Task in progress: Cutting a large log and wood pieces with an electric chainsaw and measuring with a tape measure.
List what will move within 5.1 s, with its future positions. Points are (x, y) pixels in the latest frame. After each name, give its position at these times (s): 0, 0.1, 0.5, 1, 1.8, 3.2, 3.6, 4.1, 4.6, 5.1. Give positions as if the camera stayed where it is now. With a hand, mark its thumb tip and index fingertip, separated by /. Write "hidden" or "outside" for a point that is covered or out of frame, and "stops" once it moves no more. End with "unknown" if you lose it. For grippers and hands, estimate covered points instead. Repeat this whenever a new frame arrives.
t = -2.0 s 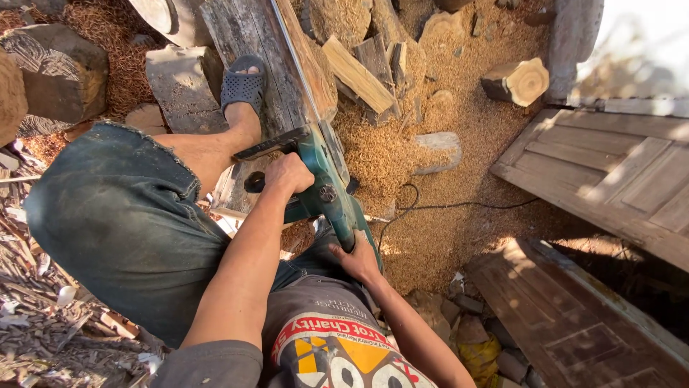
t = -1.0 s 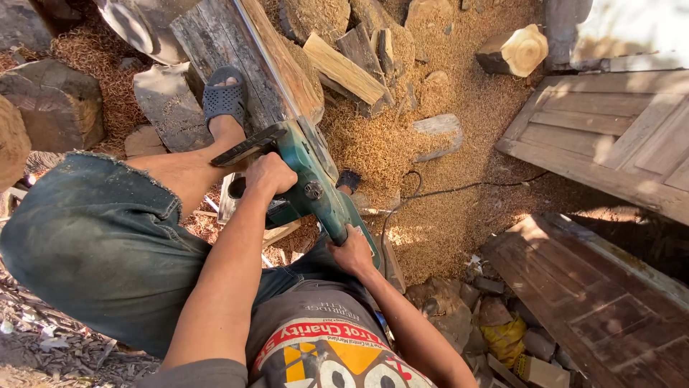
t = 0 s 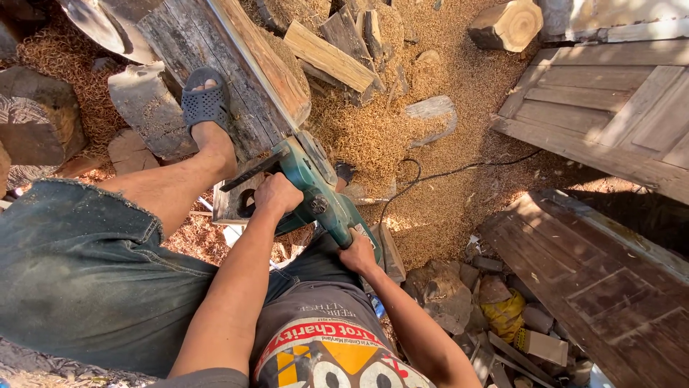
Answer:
green electric chainsaw: (311, 191) (311, 190) (309, 190) (309, 189) (306, 186) (312, 188) (311, 188) (310, 188) (300, 179) (301, 179)
left hand: (294, 196)/(285, 193) (294, 196)/(283, 192) (293, 195)/(284, 193) (307, 193)/(290, 195) (309, 177)/(284, 182) (315, 178)/(294, 185) (313, 178)/(293, 184) (299, 190)/(285, 181) (280, 182)/(275, 177) (281, 182)/(276, 180)

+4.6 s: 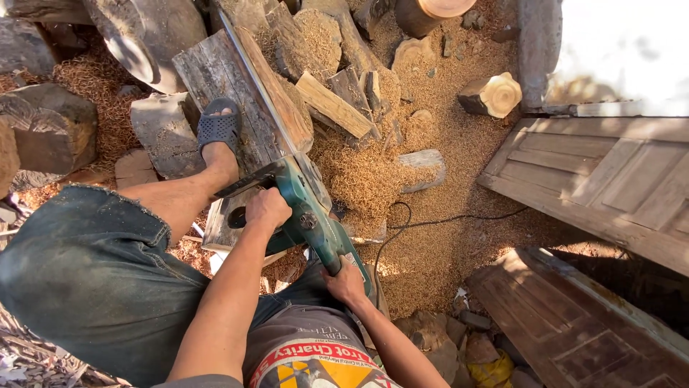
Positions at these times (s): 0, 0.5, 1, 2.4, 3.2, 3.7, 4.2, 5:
left hand: (284, 209)/(279, 204) (284, 209)/(280, 207) (284, 208)/(279, 205) (284, 209)/(278, 204) (288, 217)/(280, 212) (294, 219)/(286, 215) (294, 219)/(287, 216) (318, 209)/(298, 212)
right hand: (322, 272)/(336, 262) (326, 275)/(335, 265) (327, 277)/(336, 266) (328, 279)/(336, 269) (329, 279)/(336, 270) (335, 273)/(338, 264) stops

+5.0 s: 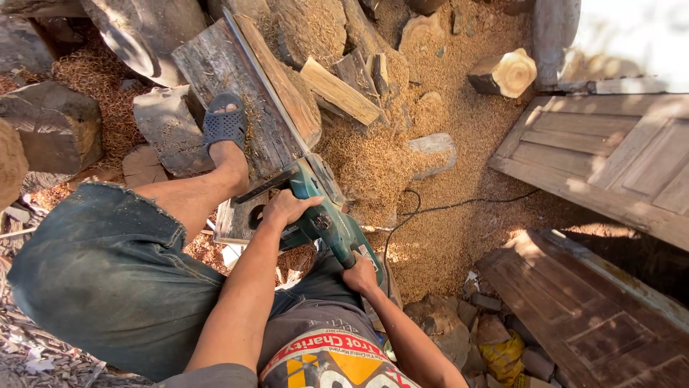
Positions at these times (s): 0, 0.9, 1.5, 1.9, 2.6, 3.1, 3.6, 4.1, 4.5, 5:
left hand: (322, 203)/(302, 205) (321, 196)/(296, 197) (320, 192)/(292, 193) (321, 192)/(293, 193) (321, 193)/(293, 193) (323, 194)/(291, 190) (323, 195)/(295, 195) (325, 193)/(301, 198) (324, 192)/(293, 193) (324, 193)/(295, 196)

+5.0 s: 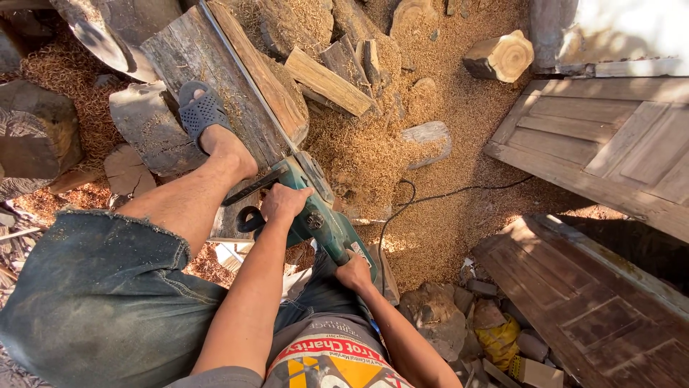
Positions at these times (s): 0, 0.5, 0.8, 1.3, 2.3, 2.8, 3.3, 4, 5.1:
left hand: (313, 191)/(284, 195) (312, 193)/(287, 199) (314, 193)/(283, 194) (316, 207)/(286, 200) (302, 184)/(273, 185) (302, 183)/(276, 187) (302, 184)/(278, 189) stops
right hand: (338, 267)/(339, 254) (338, 270)/(338, 255) (337, 270)/(339, 258) (332, 282)/(344, 267) (322, 270)/(334, 262) (326, 272)/(335, 261) (326, 275)/(335, 265) stops

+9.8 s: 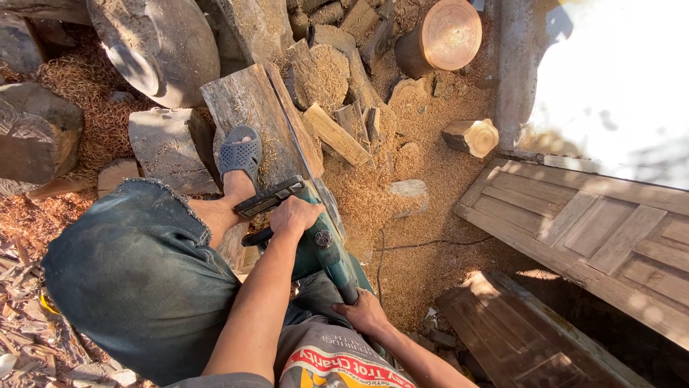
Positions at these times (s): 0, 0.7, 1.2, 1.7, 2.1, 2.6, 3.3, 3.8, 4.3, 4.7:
left hand: (322, 210)/(302, 215) (318, 217)/(293, 224) (321, 225)/(293, 227) (327, 223)/(298, 229) (327, 222)/(302, 232) (323, 218)/(301, 225) (321, 214)/(299, 222) (320, 212)/(293, 221) (315, 216)/(290, 228) (314, 217)/(287, 223)
right hand: (332, 307)/(344, 296) (325, 303)/(333, 294) (324, 287)/(340, 275) (337, 283)/(338, 274) (338, 280)/(337, 271) (336, 279)/(336, 272) (317, 283)/(336, 273) (331, 268)/(334, 262) (328, 266)/(330, 260) (330, 274)/(331, 268)

